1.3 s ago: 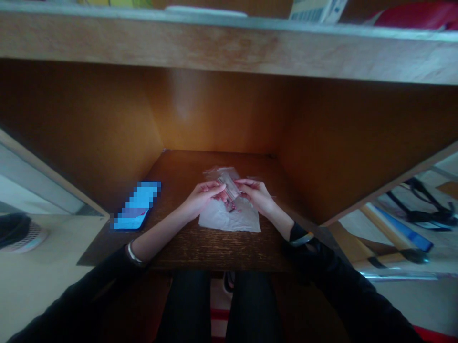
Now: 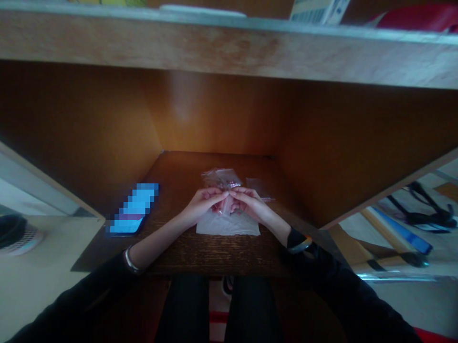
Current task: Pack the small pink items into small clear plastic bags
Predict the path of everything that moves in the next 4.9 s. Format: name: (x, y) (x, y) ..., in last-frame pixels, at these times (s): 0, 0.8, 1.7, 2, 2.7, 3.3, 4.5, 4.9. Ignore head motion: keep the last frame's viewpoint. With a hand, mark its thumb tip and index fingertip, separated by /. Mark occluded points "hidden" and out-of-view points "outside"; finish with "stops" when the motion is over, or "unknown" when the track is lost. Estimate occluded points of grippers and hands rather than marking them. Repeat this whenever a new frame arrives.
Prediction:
small clear plastic bag: (227, 203) (223, 207) (223, 207) (223, 207) (223, 211) stops
left hand: (228, 195)/(225, 201) (227, 196)/(221, 204) (227, 197)/(222, 196) (228, 196)/(222, 201) (234, 206)/(224, 215) (229, 199)/(222, 211) (230, 203)/(223, 213) (227, 200)/(218, 211)
right hand: (231, 193)/(226, 195) (231, 198)/(225, 198) (231, 198)/(228, 195) (230, 200)/(227, 197) (229, 204)/(225, 201) (230, 201)/(225, 198) stops

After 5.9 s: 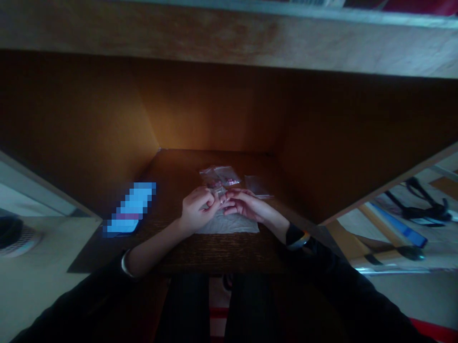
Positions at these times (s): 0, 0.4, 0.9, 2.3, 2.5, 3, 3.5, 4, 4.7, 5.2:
small clear plastic bag: (221, 200) (226, 196) (226, 193) (232, 191) (230, 193) (226, 197) (227, 198) (228, 197) (228, 189) (223, 180)
left hand: (219, 196)/(210, 210) (223, 200)/(220, 206) (217, 192)/(219, 195) (222, 201)/(223, 190) (228, 205)/(224, 183) (232, 216)/(233, 188) (231, 221)/(229, 189) (232, 221)/(229, 192) (230, 208)/(226, 190) (222, 191)/(221, 194)
right hand: (229, 193)/(222, 198) (232, 182)/(218, 189) (233, 185)/(228, 184) (239, 179)/(235, 178) (235, 183)/(233, 178) (228, 196)/(229, 176) (225, 205)/(227, 173) (225, 206)/(223, 177) (229, 193)/(226, 181) (228, 190)/(226, 185)

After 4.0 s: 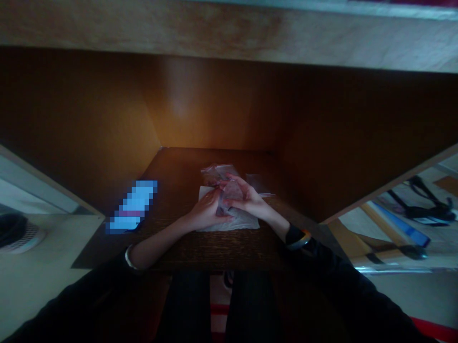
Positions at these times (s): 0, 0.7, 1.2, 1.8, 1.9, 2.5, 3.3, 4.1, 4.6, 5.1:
small clear plastic bag: (229, 195) (230, 187) (225, 178) (224, 178) (224, 178) (224, 175) (218, 194) (250, 176) (258, 182) (258, 183)
left hand: (233, 219)/(230, 190) (232, 206)/(227, 188) (224, 189)/(222, 192) (224, 190)/(222, 196) (225, 190)/(223, 198) (224, 190)/(224, 197) (220, 182)/(220, 180) (215, 181)/(218, 181) stops
right hand: (226, 204)/(225, 175) (230, 191)/(228, 179) (229, 188)/(228, 183) (227, 192)/(226, 196) (227, 192)/(226, 196) (230, 187)/(231, 192) (227, 201)/(229, 204) (252, 176)/(256, 183) (260, 176)/(266, 171) (242, 170)/(246, 163)

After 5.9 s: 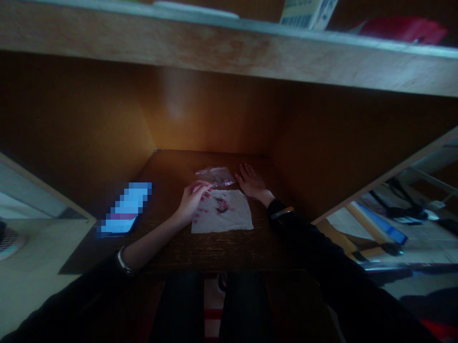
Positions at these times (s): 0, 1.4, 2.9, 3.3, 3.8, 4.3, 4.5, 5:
small clear plastic bag: (220, 176) (222, 177) (222, 188) (220, 186) (222, 188) (221, 188) (223, 183) (219, 182)
left hand: (210, 185)/(211, 187) (210, 188)/(212, 190) (212, 184)/(215, 190) (213, 189)/(222, 192) (217, 189)/(220, 189) (215, 191)/(216, 193) (213, 186)/(214, 188) (212, 183)/(211, 188)
right hand: (236, 174)/(242, 166) (229, 176)/(233, 181) (226, 179)/(226, 179) (225, 181)/(230, 176) (220, 189)/(223, 197) (222, 188)/(224, 195) (238, 171)/(238, 180) (224, 185)/(221, 181)

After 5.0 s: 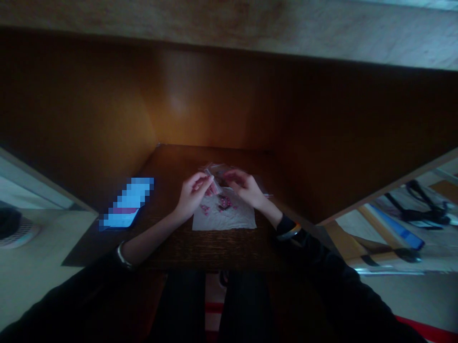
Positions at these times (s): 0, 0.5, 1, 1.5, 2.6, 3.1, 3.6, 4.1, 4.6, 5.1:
small clear plastic bag: (221, 178) (223, 184) (223, 185) (224, 184) (225, 178) (225, 180) (230, 179) (234, 179) (237, 180) (244, 183)
clear plastic bag with red seal: (213, 169) (213, 169) (213, 169) (213, 169) (213, 169) (213, 169) (213, 169) (213, 169) (213, 169) (222, 170)
left hand: (214, 179)/(213, 185) (220, 183)/(217, 193) (221, 185)/(216, 194) (221, 181)/(216, 194) (223, 183)/(224, 177) (215, 177)/(222, 176) (207, 179)/(203, 178) (204, 186)/(204, 185) (205, 186)/(208, 187) (204, 184)/(212, 180)
right hand: (227, 182)/(223, 178) (217, 194)/(215, 200) (217, 191)/(216, 201) (218, 192)/(216, 200) (227, 182)/(223, 187) (231, 171)/(219, 175) (237, 172)/(235, 174) (236, 173)/(234, 173) (238, 175)/(235, 171) (246, 176)/(240, 173)

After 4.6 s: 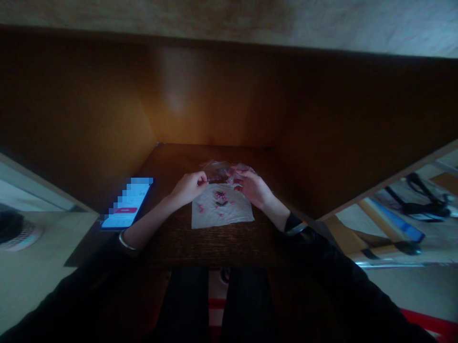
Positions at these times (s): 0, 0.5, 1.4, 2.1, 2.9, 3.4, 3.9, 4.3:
small clear plastic bag: (237, 177) (243, 180) (236, 180) (227, 178) (225, 178) (225, 180) (229, 178) (226, 175)
right hand: (238, 172)/(235, 169) (245, 174)/(240, 171) (232, 183)/(228, 176) (227, 183)/(228, 175) (235, 172)/(234, 173) (232, 177)/(234, 172) (228, 181)/(228, 180) (227, 181)/(224, 178)

